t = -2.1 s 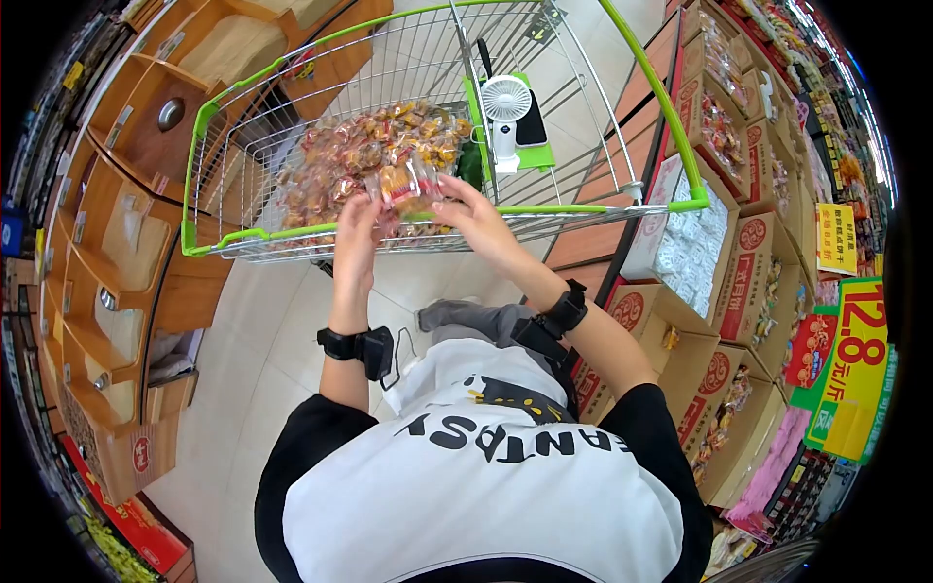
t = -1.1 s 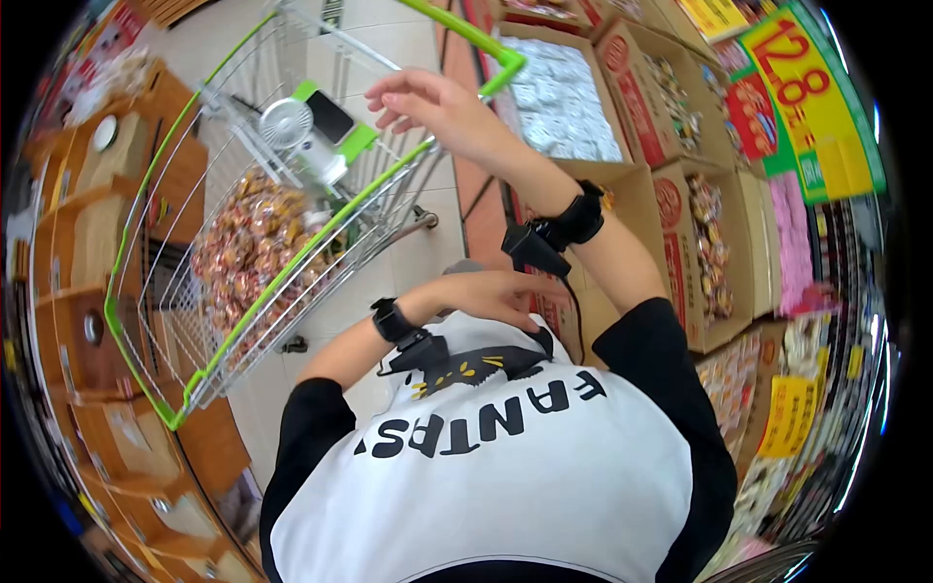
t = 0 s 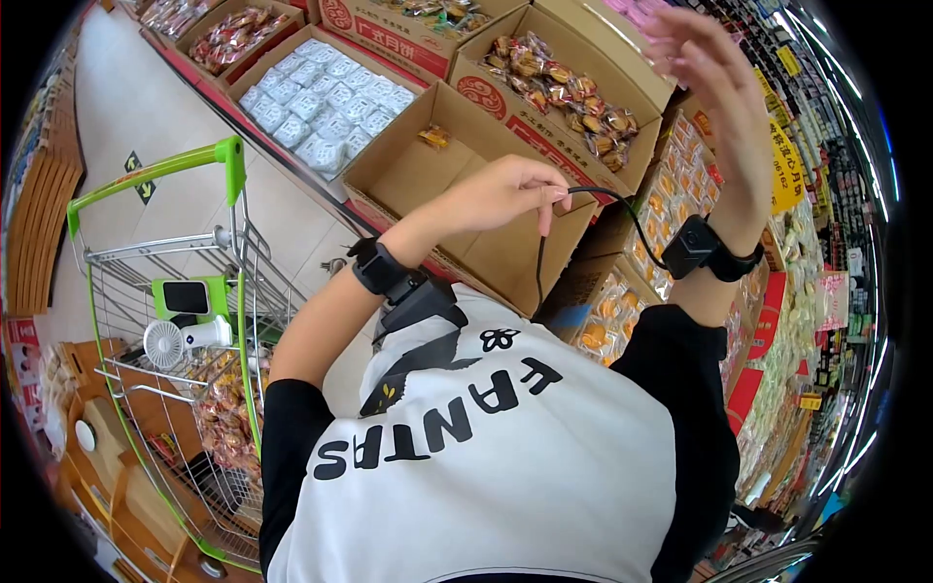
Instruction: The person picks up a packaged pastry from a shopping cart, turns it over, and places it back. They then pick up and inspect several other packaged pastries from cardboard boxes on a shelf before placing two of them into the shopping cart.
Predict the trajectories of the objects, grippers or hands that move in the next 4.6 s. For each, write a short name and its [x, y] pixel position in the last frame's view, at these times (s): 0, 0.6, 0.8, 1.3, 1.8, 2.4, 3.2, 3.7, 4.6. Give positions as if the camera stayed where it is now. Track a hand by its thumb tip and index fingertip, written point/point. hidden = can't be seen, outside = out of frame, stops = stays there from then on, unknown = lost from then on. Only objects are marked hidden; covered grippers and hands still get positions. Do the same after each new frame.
pastry in clear and red wrapper: hidden hidden hidden hidden hidden hidden [627, 123] [601, 111] [584, 79]
left hand: [563, 193]/[564, 207] [576, 202]/[589, 196] [507, 198]/[523, 190] [456, 203]/[469, 202] [445, 212]/[456, 210] [456, 215]/[465, 216] [465, 187]/[476, 185] [470, 176]/[480, 177] [470, 166]/[477, 164]
right hand: [692, 51]/[667, 18] [651, 191]/[650, 192] [742, 167]/[737, 160] unknown

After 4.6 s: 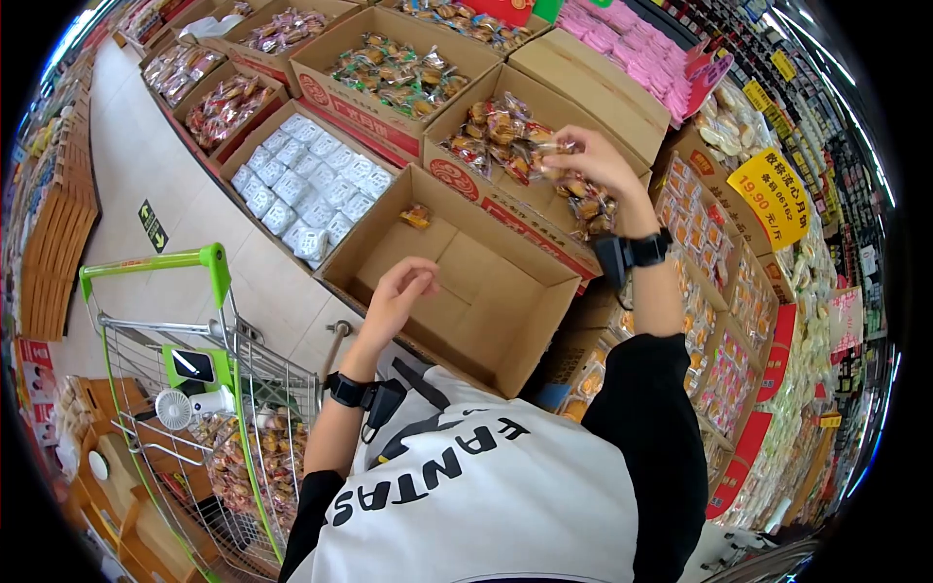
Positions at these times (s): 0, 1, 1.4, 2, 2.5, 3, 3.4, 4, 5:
pastry in clear and red wrapper: [550, 157] [441, 296] [429, 298] [422, 294] [391, 288] [377, 293] [354, 303] [293, 326] hidden
pastry in clear and red wrapper: hidden [597, 227] [597, 227] [594, 222] [592, 210] [502, 189] [434, 259] [342, 315] [226, 459]
left hand: [428, 272]/[437, 268] [431, 310]/[432, 276] [428, 305]/[425, 273] [413, 314]/[414, 274] [391, 311]/[379, 268] [380, 317]/[363, 273] [351, 334]/[341, 283] [298, 329]/[260, 302] [232, 454]/[208, 436]
right hand: [549, 160]/[553, 147] [590, 170]/[599, 175] [578, 204]/[588, 208] [586, 234]/[596, 233] [589, 220]/[581, 208] [505, 195]/[506, 161] [444, 252]/[440, 227] [360, 304]/[354, 271] [245, 452]/[222, 428]

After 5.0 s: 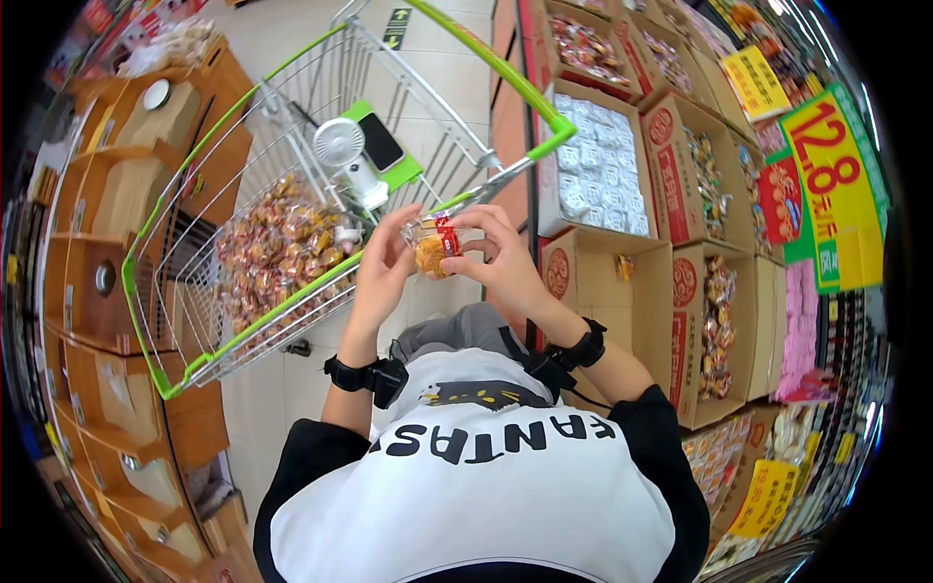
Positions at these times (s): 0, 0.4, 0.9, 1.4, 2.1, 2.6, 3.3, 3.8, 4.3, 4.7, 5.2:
pastry in clear and red wrapper: [433, 246] [338, 283] [293, 288] hidden hidden hidden hidden hidden hidden hidden hidden
left hand: [415, 244]/[418, 207] [318, 272]/[328, 258] [281, 296]/[285, 290] [246, 285]/[249, 280] [289, 284]/[290, 291] [291, 284]/[291, 294] [291, 282]/[291, 291] [291, 281]/[293, 287] [324, 269]/[316, 271] [523, 274]/[526, 268] [628, 332]/[625, 336]
right hand: [446, 261]/[452, 222] [352, 290]/[350, 258] [310, 283]/[312, 263] [315, 287]/[304, 270] [345, 268]/[337, 261] [349, 267]/[338, 261] [347, 267]/[337, 261] [350, 268]/[340, 262] [443, 261]/[434, 247] [608, 306]/[606, 289] [692, 426]/[700, 414]

